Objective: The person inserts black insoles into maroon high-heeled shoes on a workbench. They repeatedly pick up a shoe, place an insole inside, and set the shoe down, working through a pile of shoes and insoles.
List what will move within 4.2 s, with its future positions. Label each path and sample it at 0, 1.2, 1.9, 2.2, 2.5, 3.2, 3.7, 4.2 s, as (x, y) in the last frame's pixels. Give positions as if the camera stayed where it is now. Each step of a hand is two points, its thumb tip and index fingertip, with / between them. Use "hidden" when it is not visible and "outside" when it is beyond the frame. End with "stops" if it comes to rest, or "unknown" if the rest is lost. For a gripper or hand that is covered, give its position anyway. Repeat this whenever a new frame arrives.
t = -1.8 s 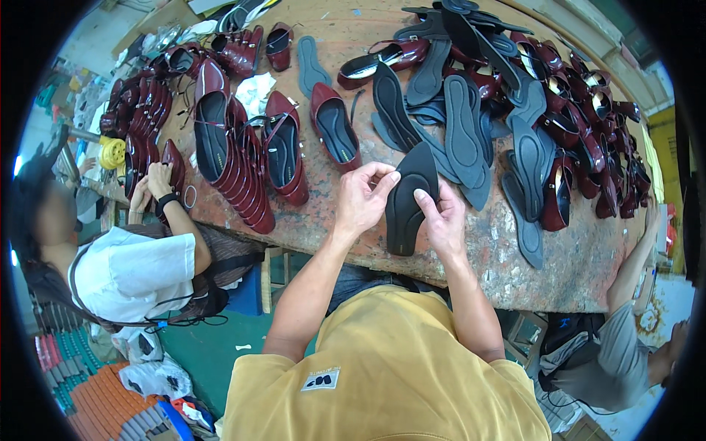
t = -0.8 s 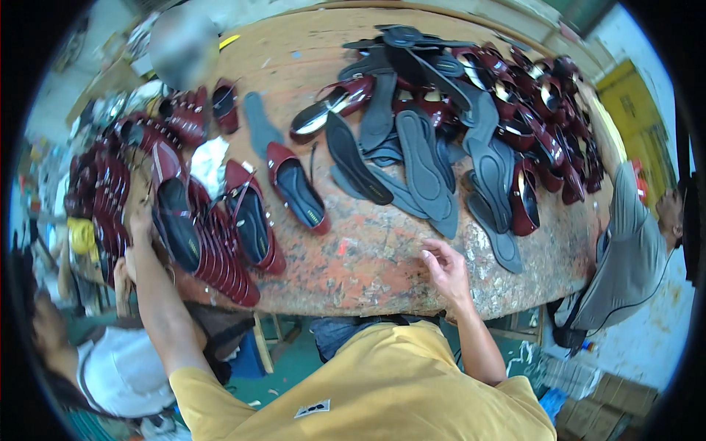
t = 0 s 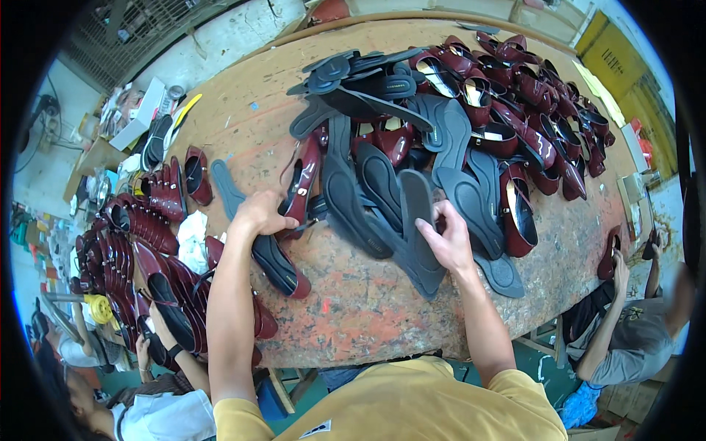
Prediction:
maroon high-heeled shoe: (301, 182) (367, 306) (380, 328) (373, 331) (376, 335) (378, 335) (378, 327) (389, 318)
dark padded insole: (419, 226) (472, 245) (442, 278) stops
black pointed insole: hidden hidden (510, 100) (482, 243) (386, 346) (382, 329) (382, 333) (384, 325)
left hand: (287, 220)/(281, 202) (427, 323)/(398, 279) (351, 350)/(349, 332) (349, 353)/(340, 341) (355, 362)/(344, 338) (346, 362)/(337, 336) (352, 360)/(355, 341) (375, 346)/(386, 321)
right hand: (422, 224)/(431, 213) (443, 236)/(471, 215) (529, 101)/(522, 84) (488, 231)/(488, 210) (408, 348)/(415, 330) (371, 342)/(359, 339) (431, 310)/(428, 292) (400, 324)/(407, 315)

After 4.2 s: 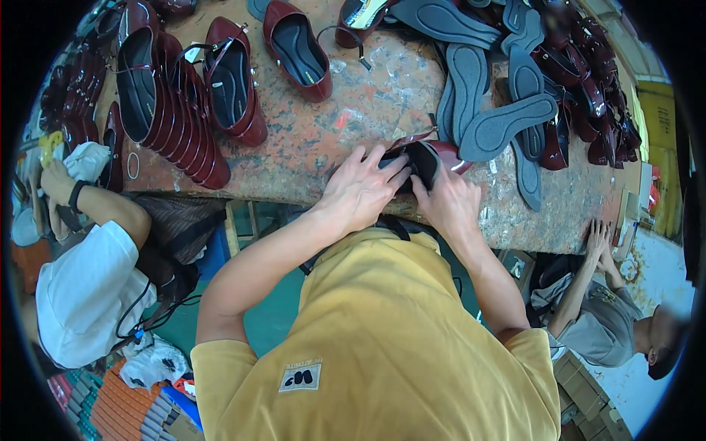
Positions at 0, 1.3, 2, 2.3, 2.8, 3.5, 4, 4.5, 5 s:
maroon high-heeled shoe: (414, 163) (451, 149) (474, 175) (398, 174) (214, 62) (220, 62) stops
black pointed insole: (410, 165) (469, 156) (408, 169) (386, 174) (214, 68) stops
maroon high-heeled shoe: (362, 17) (362, 17) (362, 17) (362, 17) (362, 17) (362, 17) outside (389, 161) (391, 169)
black pointed insole: hidden hidden hidden hidden hidden (370, 188) (456, 196) (520, 118) (398, 166)
black pointed insole: hidden hidden hidden hidden (602, 22) (408, 120) (448, 91) hidden hidden
left hand: (378, 197)/(401, 170) (426, 167)/(472, 109) (456, 199)/(519, 178) (339, 200)/(338, 190) (253, 107)/(235, 109) (365, 152)/(355, 110) (359, 27)/(339, 14) (340, 198)/(339, 178) (337, 204)/(333, 161)
right hand: (418, 177)/(431, 170) (447, 195)/(448, 168) (451, 203)/(443, 184) (558, 112)/(551, 87) (627, 86)/(625, 71) (397, 133)/(417, 100) (423, 181)/(435, 167) (499, 111)/(500, 103) (385, 188)/(370, 178)

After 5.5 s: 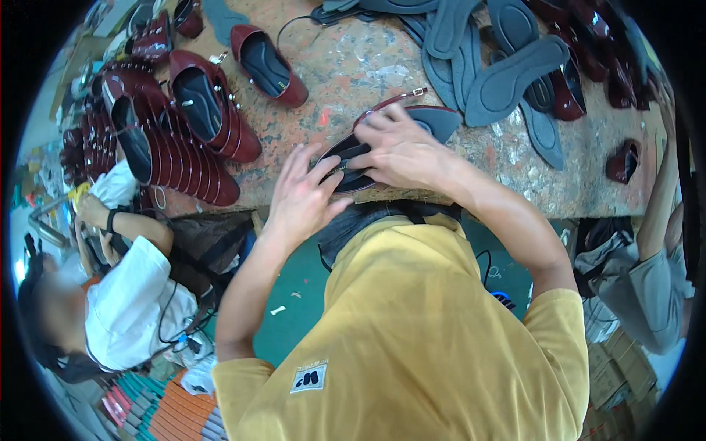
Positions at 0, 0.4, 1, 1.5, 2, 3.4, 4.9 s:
maroon high-heeled shoe: (381, 152) (389, 146) (393, 140) (389, 144) (406, 112) (194, 85) (194, 85)
black pointed insole: (388, 149) (380, 152) (388, 143) (384, 142) (427, 117) (194, 92) (194, 92)
black pointed insole: hidden hidden hidden hidden hidden (486, 38) (464, 110)
left hand: (338, 199)/(341, 172) (346, 195)/(344, 174) (358, 191)/(385, 154) (399, 170)/(421, 131) (385, 147)/(394, 75) (298, 54)/(287, 25) (355, 156)/(357, 135)
right hand: (375, 172)/(359, 161) (408, 154)/(416, 139) (408, 160)/(402, 135) (425, 166)/(422, 97) (443, 156)/(449, 139) (499, 62)/(514, 39) (454, 141)/(478, 127)

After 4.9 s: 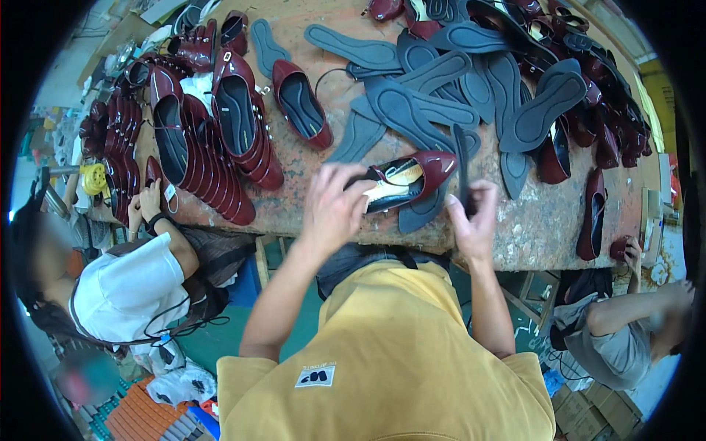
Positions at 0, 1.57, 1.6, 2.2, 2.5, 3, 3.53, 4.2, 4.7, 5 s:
maroon high-heeled shoe: (399, 183) (390, 177) (393, 176) (385, 200) (400, 201) (402, 205) (398, 203) (402, 200) (403, 200) (390, 188)
black pointed insole: (461, 171) (463, 181) (465, 185) (472, 103) (458, 164) (406, 203) (405, 204) (396, 200) (402, 198) (389, 188)
left hand: (364, 200)/(370, 183) (332, 157)/(332, 131) (365, 181)/(374, 152) (356, 175)/(360, 171) (383, 160)/(372, 178) (348, 231)/(349, 198) (355, 233)/(355, 215) (385, 232)/(404, 206) (414, 232)/(440, 203) (376, 215)/(366, 157)
right hand: (450, 196)/(471, 186) (458, 177)/(473, 160) (463, 176)/(474, 160) (472, 97)/(492, 87) (468, 196)/(477, 173) (391, 220)/(375, 215) (443, 196)/(445, 184) (413, 216)/(416, 205) (442, 219)/(447, 163) (439, 225)/(434, 203)

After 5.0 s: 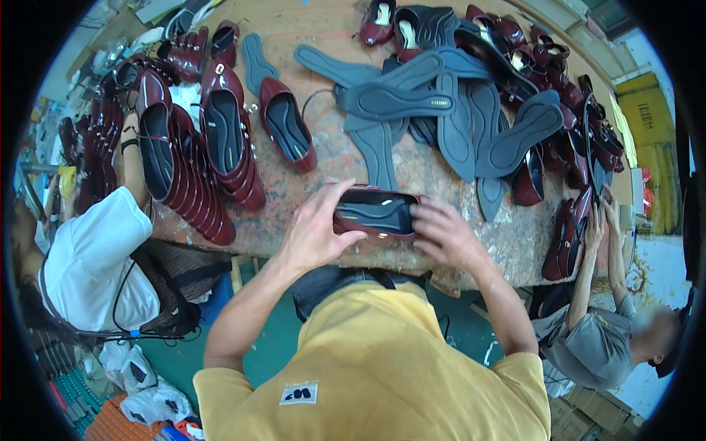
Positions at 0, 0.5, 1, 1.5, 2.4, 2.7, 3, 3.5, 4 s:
maroon high-heeled shoe: (377, 213) (406, 224) (257, 87) (226, 123) stops
black pointed insole: (375, 213) (415, 228) (257, 95) (223, 128) stops
maroon high-heeled shoe: (378, 21) (378, 21) (378, 21) (378, 21) (378, 21) (377, 21) (395, 23) (377, 231) (381, 239)
black pointed insole: hidden hidden hidden (408, 74) (527, 212) (441, 228) (430, 214) (464, 195) (411, 218)
dark padded insole: hidden hidden hidden (404, 58) (350, 88) (339, 95) stops
left hand: (360, 238)/(352, 182) (378, 250)/(408, 203) (295, 139)/(286, 145) (411, 141)/(377, 95) (342, 57)/(335, 37) (379, 58)/(396, 51) (373, 25)/(387, 18) (399, 252)/(401, 236) (378, 192)/(379, 184)
right hand: (418, 247)/(414, 227) (434, 249)/(427, 232) (481, 48)/(494, 40) (429, 120)/(430, 125) (504, 182)/(501, 164) (444, 224)/(442, 202) (423, 232)/(427, 202) (462, 216)/(478, 194) (422, 239)/(427, 216)

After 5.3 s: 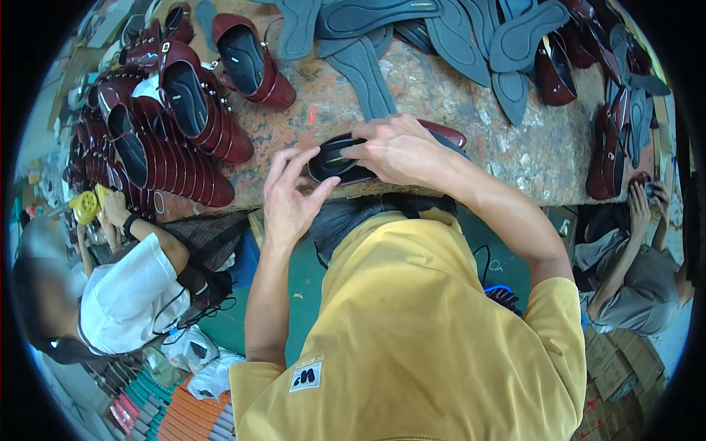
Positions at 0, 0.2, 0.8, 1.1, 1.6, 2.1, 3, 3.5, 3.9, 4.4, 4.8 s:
maroon high-heeled shoe: (384, 154) (385, 154) (381, 152) (389, 155) (394, 146) (390, 152) (384, 156) (524, 151) (359, 160) (98, 155) (100, 129)
black pointed insole: (384, 154) (385, 156) (374, 153) (395, 154) (379, 150) (387, 150) (379, 158) (360, 161) (344, 165) (96, 167) (101, 134)
black pointed insole: hidden hidden hidden hidden hidden hidden hidden hidden hidden outside (458, 121)
left hand: (334, 182)/(317, 149) (332, 185)/(318, 152) (359, 185)/(377, 156) (357, 183)/(388, 150) (351, 186)/(377, 162) (393, 183)/(425, 151) (365, 186)/(351, 131) (501, 179)/(560, 156) (333, 185)/(333, 159) (146, 178)/(130, 183) (160, 122)/(126, 126)
right hand: (366, 162)/(352, 155) (362, 167)/(348, 156) (398, 166)/(393, 129) (442, 163)/(446, 140) (400, 166)/(404, 147) (428, 166)/(433, 99) (428, 170)/(420, 129) (484, 179)/(459, 135) (382, 93)/(347, 65) outside (447, 125)/(458, 96)

